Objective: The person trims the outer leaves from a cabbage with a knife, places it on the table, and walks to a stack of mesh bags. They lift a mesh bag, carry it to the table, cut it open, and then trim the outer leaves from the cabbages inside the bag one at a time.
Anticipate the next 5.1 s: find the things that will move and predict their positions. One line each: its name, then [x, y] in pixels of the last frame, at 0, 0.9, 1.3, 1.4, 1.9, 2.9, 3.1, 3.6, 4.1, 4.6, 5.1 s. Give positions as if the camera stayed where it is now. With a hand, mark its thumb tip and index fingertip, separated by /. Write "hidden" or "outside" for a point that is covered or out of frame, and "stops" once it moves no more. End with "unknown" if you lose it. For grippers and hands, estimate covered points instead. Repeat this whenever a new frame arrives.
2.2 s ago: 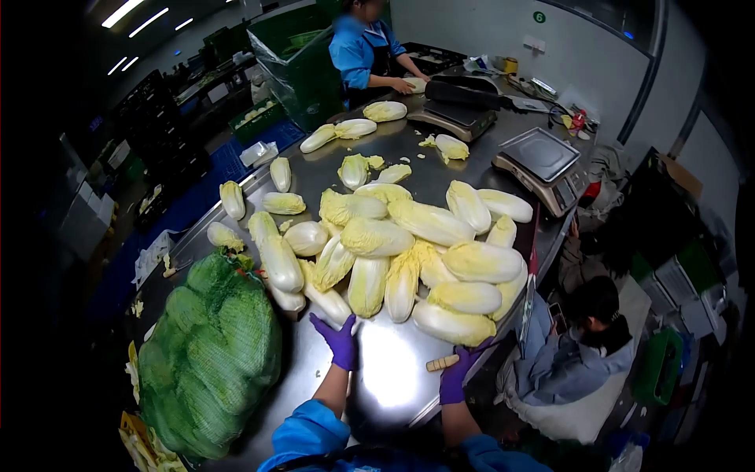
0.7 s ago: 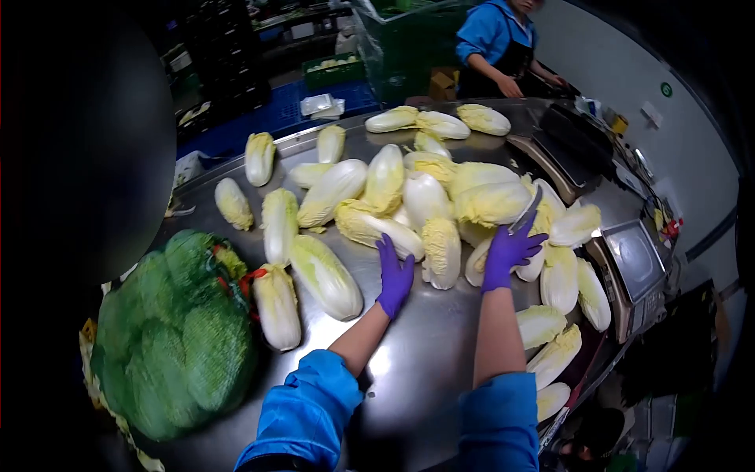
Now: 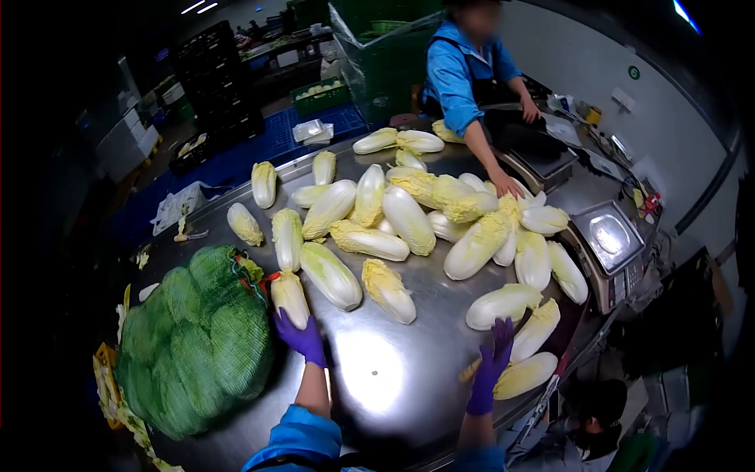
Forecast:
curved knife with wooden handle: [486, 356] [495, 315] [526, 407] [526, 406] [497, 441] outside outside outside [227, 470] [243, 471] [266, 462]
trimmed pale cabbage: [525, 375] [525, 375] [529, 374] [531, 372] [457, 414] [179, 450] [176, 452] [185, 448] [200, 452] [220, 445] [243, 414]
trimmed pale cabbage: [503, 306] [508, 287] [496, 301] stops
trimmed pale cabbage: [290, 299] [385, 291] stops
left hand: [311, 320]/[282, 310] [422, 325]/[403, 305] [508, 402]/[507, 363] [514, 398]/[510, 362] [419, 438]/[435, 395] [169, 467]/[168, 443] [167, 470]/[165, 446] [167, 465]/[171, 443] outside/[182, 450] [190, 462]/[197, 441] [180, 461]/[195, 444]
right hand: [481, 350]/[508, 321] [485, 319]/[507, 293] [535, 398]/[552, 382] [538, 393]/[551, 380] [514, 422]/[503, 402] outside outside outside outside/[220, 470] outside [247, 471]/[251, 440]

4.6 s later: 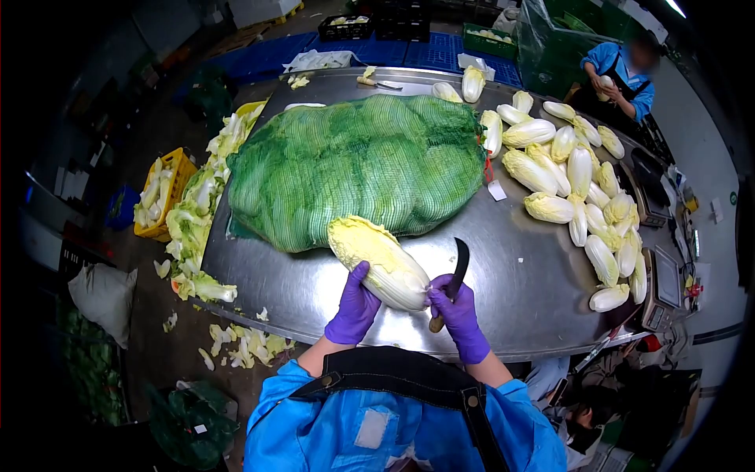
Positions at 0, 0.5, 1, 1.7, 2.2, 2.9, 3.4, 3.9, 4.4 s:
curved knife with wooden handle: [453, 283] [462, 284] [503, 311] [551, 233] [468, 283] [300, 167] [317, 160] [378, 150] [434, 146]
trimmed pale cabbage: [380, 263] [420, 241] [510, 247] [594, 197] [594, 197] hidden hidden hidden hidden
left hand: [364, 264]/[371, 247] [374, 254]/[397, 242] [396, 326]/[407, 292] outside [343, 222]/[340, 191] [263, 159]/[258, 152] [262, 160]/[257, 152] [259, 161]/[255, 152] [254, 159]/[252, 151]
right hand: [429, 291]/[430, 287] [437, 290]/[447, 261] [537, 280]/[510, 265] [550, 219]/[539, 208] [470, 270]/[457, 276] [291, 173]/[294, 171] [312, 166]/[313, 163] [373, 155]/[378, 155] [433, 150]/[438, 149]

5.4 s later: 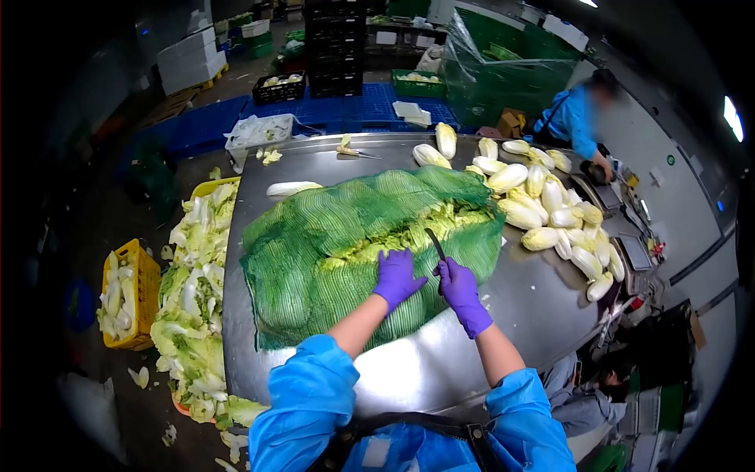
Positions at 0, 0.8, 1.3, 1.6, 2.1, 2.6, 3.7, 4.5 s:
curved knife with wooden handle: [441, 256] [458, 332] [428, 335] [421, 340] [478, 305] [471, 293] [445, 351] [414, 364]
large leafy napa cabbage: hidden [336, 301] [336, 301] [336, 301] [336, 301] [336, 301] [329, 302] [369, 381]
left hand: [425, 279]/[411, 260] [403, 358]/[398, 359] [379, 381]/[373, 382] [339, 380]/[334, 381] [295, 336]/[296, 329] [294, 340]/[291, 333] [338, 287]/[298, 271] [382, 409]/[353, 370]
right hand: [440, 265]/[439, 272] [457, 337]/[458, 338] [430, 339]/[431, 341] [425, 347]/[426, 346] [473, 291]/[487, 276] [461, 283]/[475, 266] [440, 358]/[423, 361] [419, 371]/[412, 360]

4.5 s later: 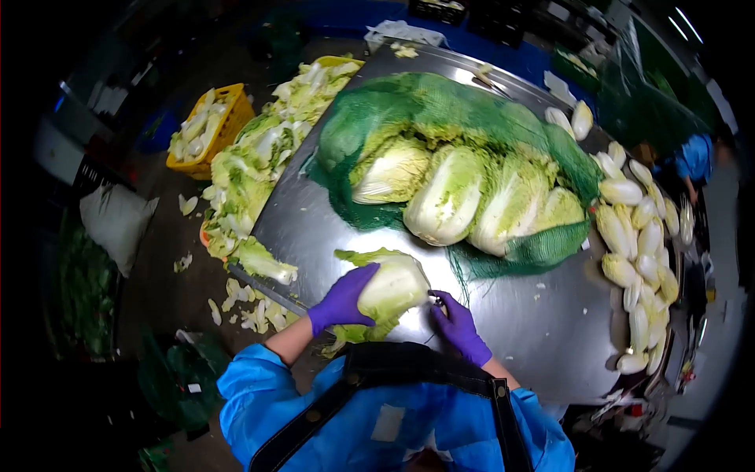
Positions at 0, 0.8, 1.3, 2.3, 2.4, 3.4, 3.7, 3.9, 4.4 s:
curved knife with wooden handle: [435, 300] [443, 300] [449, 299] [461, 293] [473, 296] [435, 282] [444, 279] [444, 286] [455, 310]
large leafy napa cabbage: [383, 290] [397, 293] [405, 302] [407, 298] [406, 298] [368, 277] [358, 275] [365, 283] [372, 270]
left hand: [374, 323]/[375, 267] [383, 321]/[388, 263] [383, 331]/[393, 274] [392, 282]/[393, 262] [392, 283]/[393, 263] [365, 302]/[349, 260] [304, 290]/[328, 240] [308, 260]/[344, 231] [314, 264]/[342, 243]
right hand: [434, 310]/[436, 294] [440, 314]/[445, 308] [445, 311]/[449, 283] [451, 311]/[462, 296] [458, 312]/[468, 296] [430, 292]/[421, 284] [423, 308]/[428, 282] [412, 338]/[418, 295] [444, 313]/[450, 291]

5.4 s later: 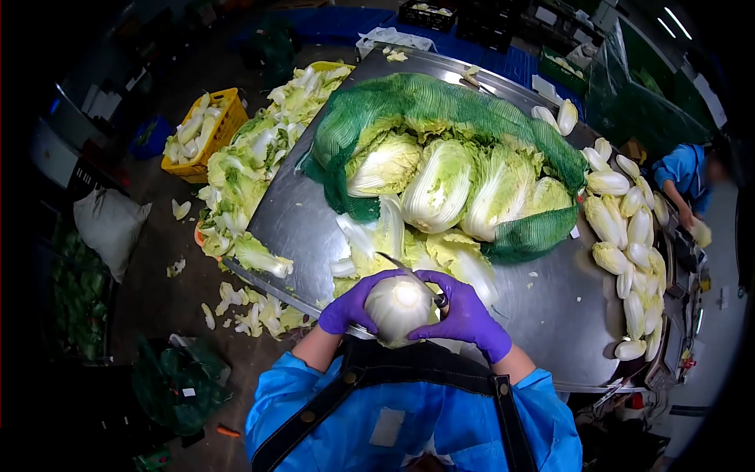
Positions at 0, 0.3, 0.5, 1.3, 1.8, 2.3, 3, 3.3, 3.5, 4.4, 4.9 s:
curved knife with wooden handle: [419, 283] [420, 297] [424, 295] [419, 281] [416, 267] [470, 271] [443, 266] [433, 255] [411, 255] [428, 245] [414, 261]
large leafy napa cabbage: [400, 307] [405, 312] [395, 303] [395, 302] [400, 303] [332, 251] [367, 262] [374, 273] [386, 292] [390, 271] [400, 275]
right hand: [412, 335]/[420, 275] [415, 331]/[430, 289] [415, 333]/[430, 296] [411, 321]/[423, 276] [421, 316]/[419, 274] [466, 283]/[464, 250] [415, 303]/[418, 274] [408, 297]/[415, 256] [412, 305]/[409, 258] [416, 290]/[424, 244] [423, 287]/[425, 249]

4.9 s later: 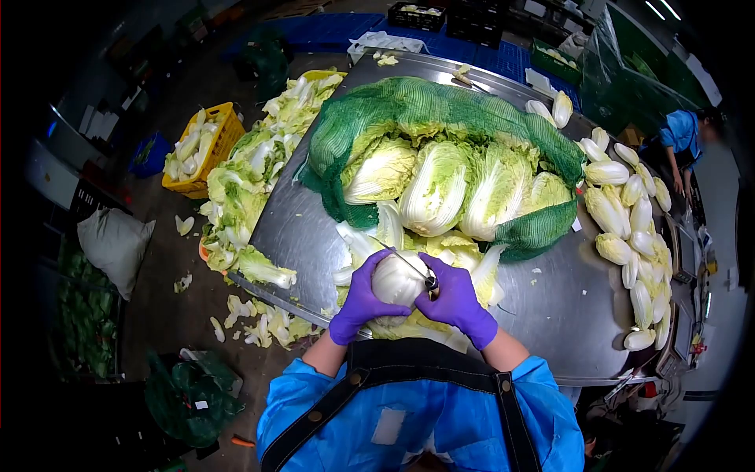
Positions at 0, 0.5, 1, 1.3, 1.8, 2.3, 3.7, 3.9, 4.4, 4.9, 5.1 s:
curved knife with wooden handle: [412, 267] [416, 261] [529, 275] [419, 274] [450, 301] [481, 245] [414, 256] [418, 251] [411, 257] [487, 271] [539, 261]
large leafy napa cabbage: [399, 281] [391, 281] [319, 256] [346, 270] [367, 263] [328, 288] [393, 287] [392, 291] [395, 285] [348, 260] [321, 258]
left hand: [410, 312]/[390, 252] [397, 304]/[382, 246] [272, 262]/[292, 236] [285, 273]/[316, 220] [320, 253]/[352, 234] [322, 262]/[357, 246] [389, 317]/[389, 254] [386, 320]/[393, 259] [393, 315]/[391, 254] [324, 273]/[335, 243] [278, 267]/[301, 232]
right hand: [422, 292]/[422, 254] [422, 291]/[418, 260] [515, 278]/[517, 256] [414, 318]/[414, 284] [428, 298]/[430, 284] [453, 273]/[460, 251] [414, 303]/[408, 255] [420, 295]/[409, 257] [416, 297]/[410, 254] [462, 291]/[454, 261] [508, 282]/[507, 252]

